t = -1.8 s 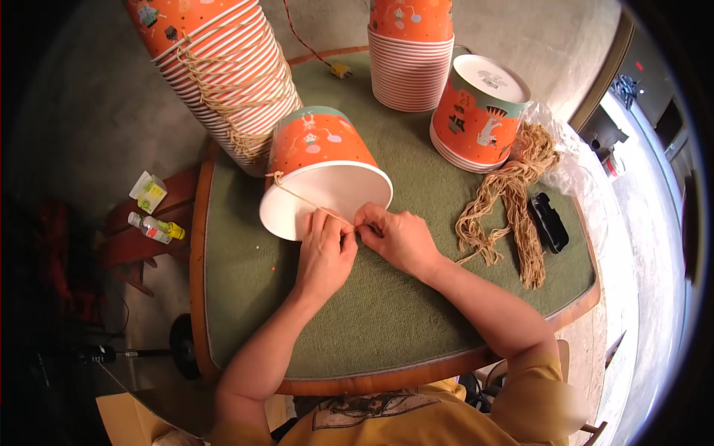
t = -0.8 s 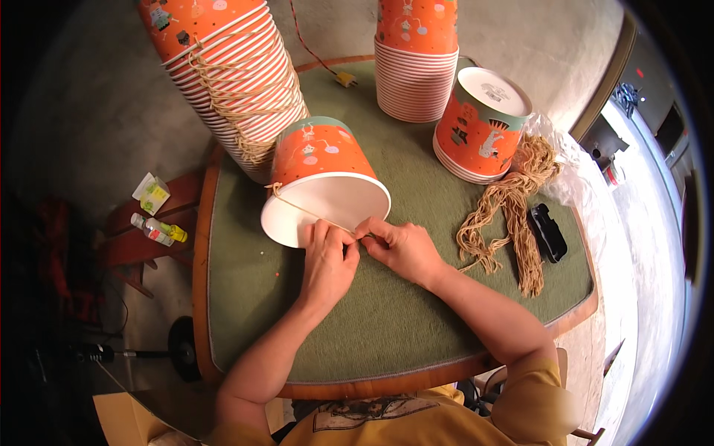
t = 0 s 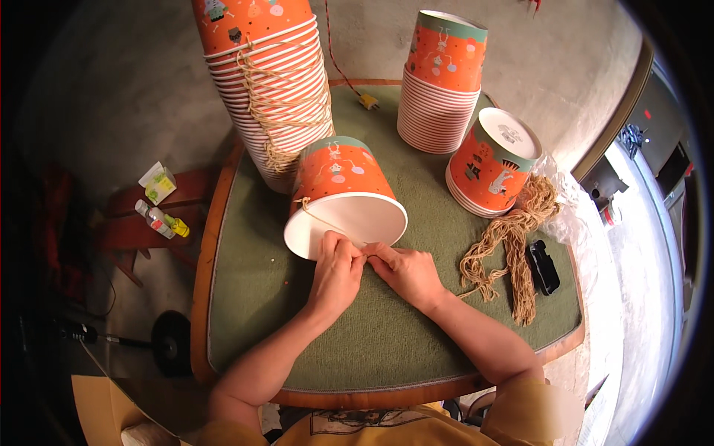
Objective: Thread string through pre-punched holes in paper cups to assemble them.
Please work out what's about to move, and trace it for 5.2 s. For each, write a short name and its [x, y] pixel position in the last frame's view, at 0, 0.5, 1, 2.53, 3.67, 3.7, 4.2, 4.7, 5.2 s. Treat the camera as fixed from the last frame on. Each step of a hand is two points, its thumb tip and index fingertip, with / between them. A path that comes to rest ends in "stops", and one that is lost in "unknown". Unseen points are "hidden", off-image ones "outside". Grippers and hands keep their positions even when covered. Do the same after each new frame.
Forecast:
orange printed paper cup: [344, 196] [348, 197] [345, 197] [341, 198] [340, 197] [339, 197] [351, 235] [349, 228] [345, 224]
piece of tan twine: [332, 226] [339, 227] [342, 234] [335, 241] [335, 221] [334, 222] [393, 242] [405, 213] [382, 234]
left hand: [363, 257]/[354, 257] [361, 258]/[357, 255] [357, 258]/[353, 254] [362, 263]/[360, 254] [359, 264]/[360, 255] [357, 264]/[360, 257] [326, 250]/[329, 241] [314, 230]/[321, 232] [324, 235]/[320, 235]
right hand: [376, 260]/[372, 251] [375, 260]/[377, 254] [381, 268]/[388, 250] [380, 274]/[384, 265] [373, 272]/[373, 265] [372, 272]/[372, 265] [413, 222]/[398, 233] [431, 195]/[420, 203] [407, 215]/[402, 221]

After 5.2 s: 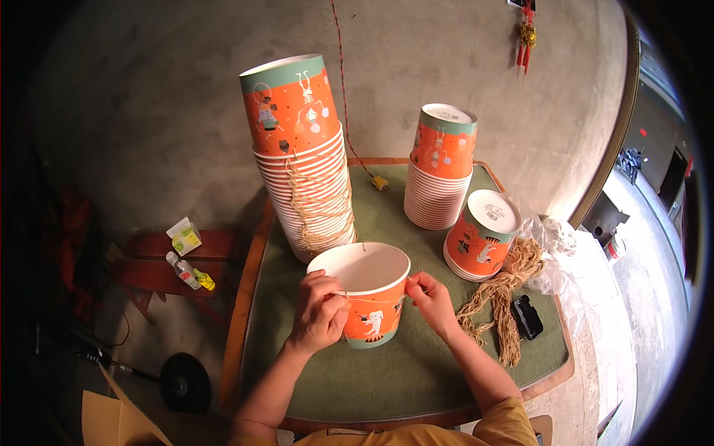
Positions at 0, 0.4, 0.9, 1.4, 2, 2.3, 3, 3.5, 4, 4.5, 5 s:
orange printed paper cup: [363, 293] [356, 294] [354, 291] [332, 209] [273, 48] [282, 75] [286, 100] [285, 95] [291, 103] stops
piece of tan twine: [389, 299] [382, 297] [351, 282] hidden hidden hidden hidden hidden hidden hidden hidden
left hand: [346, 301]/[345, 302] [339, 298]/[329, 293] [320, 276]/[309, 269] [241, 188]/[256, 160] [228, 63]/[235, 54] [251, 76]/[253, 69] [250, 105]/[249, 93] [243, 103]/[252, 90] [240, 161]/[246, 149] [375, 283]/[376, 277] [435, 264]/[432, 254]
right hand: [410, 284]/[405, 288] [408, 289]/[408, 289] [401, 306]/[391, 280] [381, 264]/[398, 206] [332, 73]/[330, 60] [329, 91]/[329, 76] [320, 131]/[330, 106] [304, 137]/[324, 104] [357, 191]/[349, 170] [406, 298]/[397, 287] [475, 232]/[482, 224]

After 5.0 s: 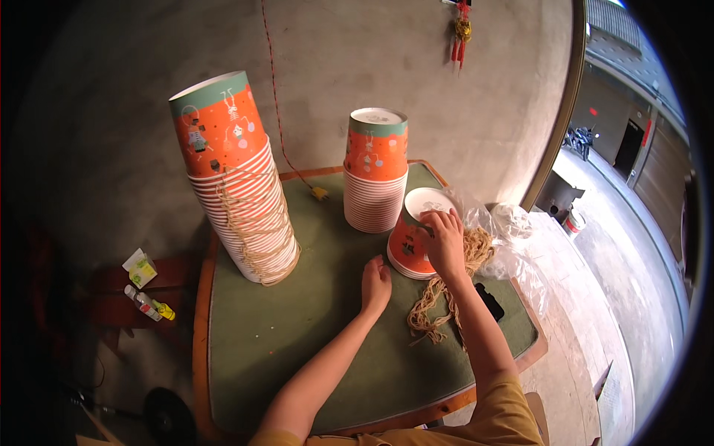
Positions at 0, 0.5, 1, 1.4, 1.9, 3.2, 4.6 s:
orange printed paper cup: [422, 229] [434, 227] [439, 221] [465, 189] [363, 270] [334, 266] [340, 269]
left hand: [385, 266]/[380, 256] [393, 258]/[395, 257] [390, 257]/[393, 260] [391, 257]/[382, 256] [344, 328]/[336, 337] [302, 296]/[307, 295] [316, 301]/[317, 298]
right hand: [419, 230]/[426, 221] [442, 238]/[443, 228] [449, 224]/[451, 214] [508, 222]/[512, 218] [388, 267]/[390, 263] [361, 291]/[368, 284] [374, 279]/[380, 280]

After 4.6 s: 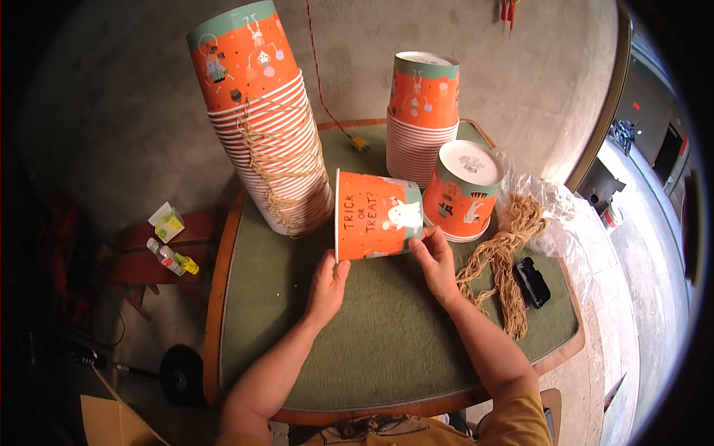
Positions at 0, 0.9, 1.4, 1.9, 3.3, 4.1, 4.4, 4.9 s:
left hand: [346, 259]/[348, 256] [342, 259]/[341, 257] [342, 258]/[343, 254] [341, 258]/[343, 251] [342, 259]/[343, 253] [336, 254]/[341, 249] [332, 254]/[337, 246] [336, 257]/[335, 246]
right hand: [413, 239]/[419, 241] [405, 255]/[408, 244] [404, 253]/[410, 247] [410, 247]/[416, 242] [412, 242]/[417, 243] [439, 236]/[442, 234] [476, 276]/[476, 272] [462, 281]/[465, 277]

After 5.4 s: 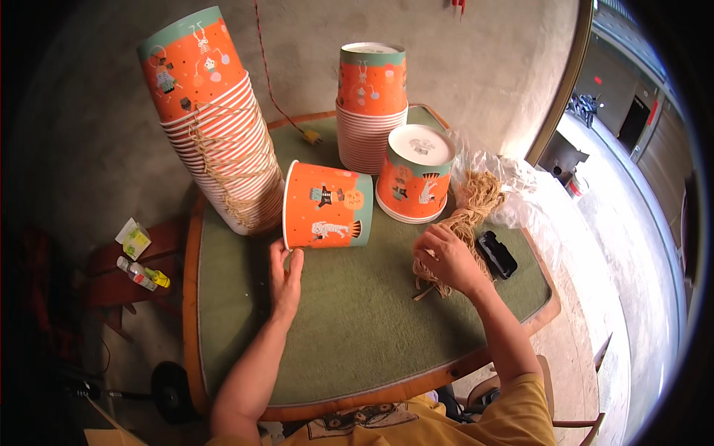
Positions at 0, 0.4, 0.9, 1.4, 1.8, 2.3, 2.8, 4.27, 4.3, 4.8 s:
orange printed paper cup: [327, 205] [320, 176] [320, 176] [320, 176] [333, 139] [320, 163] [296, 171] [321, 165] [320, 165] [311, 160]
piece of tan twine: [430, 259] [397, 249] [387, 268] [395, 262] [354, 270] [348, 265] [345, 278] [352, 270] stops
left hand: [297, 251]/[295, 240] [285, 277]/[284, 258] [294, 320]/[305, 325] [321, 276]/[311, 274] [300, 180]/[298, 178] [296, 227]/[306, 214] [321, 242]/[314, 237] [318, 236]/[315, 238] [318, 236]/[315, 238] [314, 238]/[296, 211]
right hand: [421, 254]/[422, 249] [332, 287]/[334, 278] [323, 296]/[320, 284] [314, 270]/[315, 258] [342, 231]/[345, 237] [348, 217]/[343, 225] [318, 243]/[320, 238] [330, 232]/[329, 227] [330, 232]/[330, 227] [337, 227]/[343, 222]

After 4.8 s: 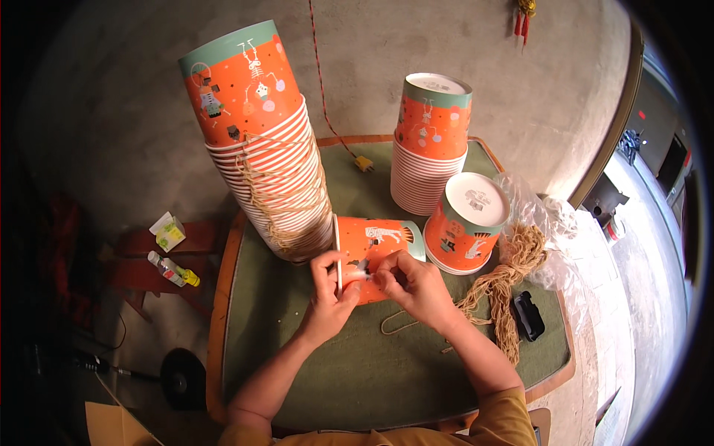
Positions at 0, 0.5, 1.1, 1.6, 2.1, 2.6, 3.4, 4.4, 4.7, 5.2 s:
orange printed paper cup: [376, 254] [375, 248] [373, 253] [358, 259] [323, 275] [324, 284] [316, 292] [317, 282] [314, 278] [322, 283]
piece of tan twine: [387, 321] [386, 322] [387, 323] [385, 325] [383, 328] [384, 327] [385, 324] [389, 323] [414, 316] [414, 315]
left hand: [357, 283]/[343, 254] [363, 293]/[355, 260] [365, 297]/[363, 265] [353, 285]/[364, 281] [355, 286]/[361, 283] [359, 290]/[364, 279] [362, 289]/[363, 273] [364, 280]/[364, 282] [364, 275]/[366, 275] [379, 295]/[377, 299]
right hand: [382, 277]/[388, 272] [381, 277]/[394, 270] [380, 277]/[391, 269] [376, 288]/[385, 281] [366, 293]/[371, 288] [367, 299]/[378, 275] [374, 288]/[381, 274] [370, 295]/[381, 282] [388, 297]/[393, 295] [383, 278]/[379, 284]

